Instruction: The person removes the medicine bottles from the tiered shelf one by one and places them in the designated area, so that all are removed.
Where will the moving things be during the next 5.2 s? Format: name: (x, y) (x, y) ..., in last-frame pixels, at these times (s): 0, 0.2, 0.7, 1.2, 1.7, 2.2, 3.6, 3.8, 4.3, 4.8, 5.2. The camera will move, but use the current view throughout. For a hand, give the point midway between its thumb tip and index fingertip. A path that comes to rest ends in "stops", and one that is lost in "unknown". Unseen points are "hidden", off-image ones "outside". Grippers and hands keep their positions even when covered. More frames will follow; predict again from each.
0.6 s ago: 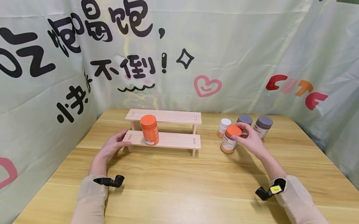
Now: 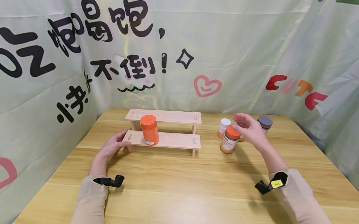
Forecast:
large all-orange bottle: (150, 130) (150, 130) (150, 130) (150, 130) (150, 130) (150, 129) (166, 131) (174, 131) (194, 129) (211, 124) (226, 120)
right hand: (237, 120) (231, 116) (208, 115) (178, 118) (158, 120) (152, 122) (168, 124) (176, 124) (197, 121) (215, 115) (232, 111)

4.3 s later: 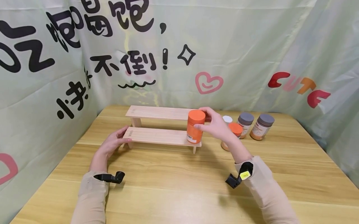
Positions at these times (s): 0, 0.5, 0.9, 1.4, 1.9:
large all-orange bottle: (195, 126) (212, 122) (228, 118) (249, 115) (262, 123)
right hand: (198, 118) (217, 113) (234, 109) (258, 105) (272, 114)

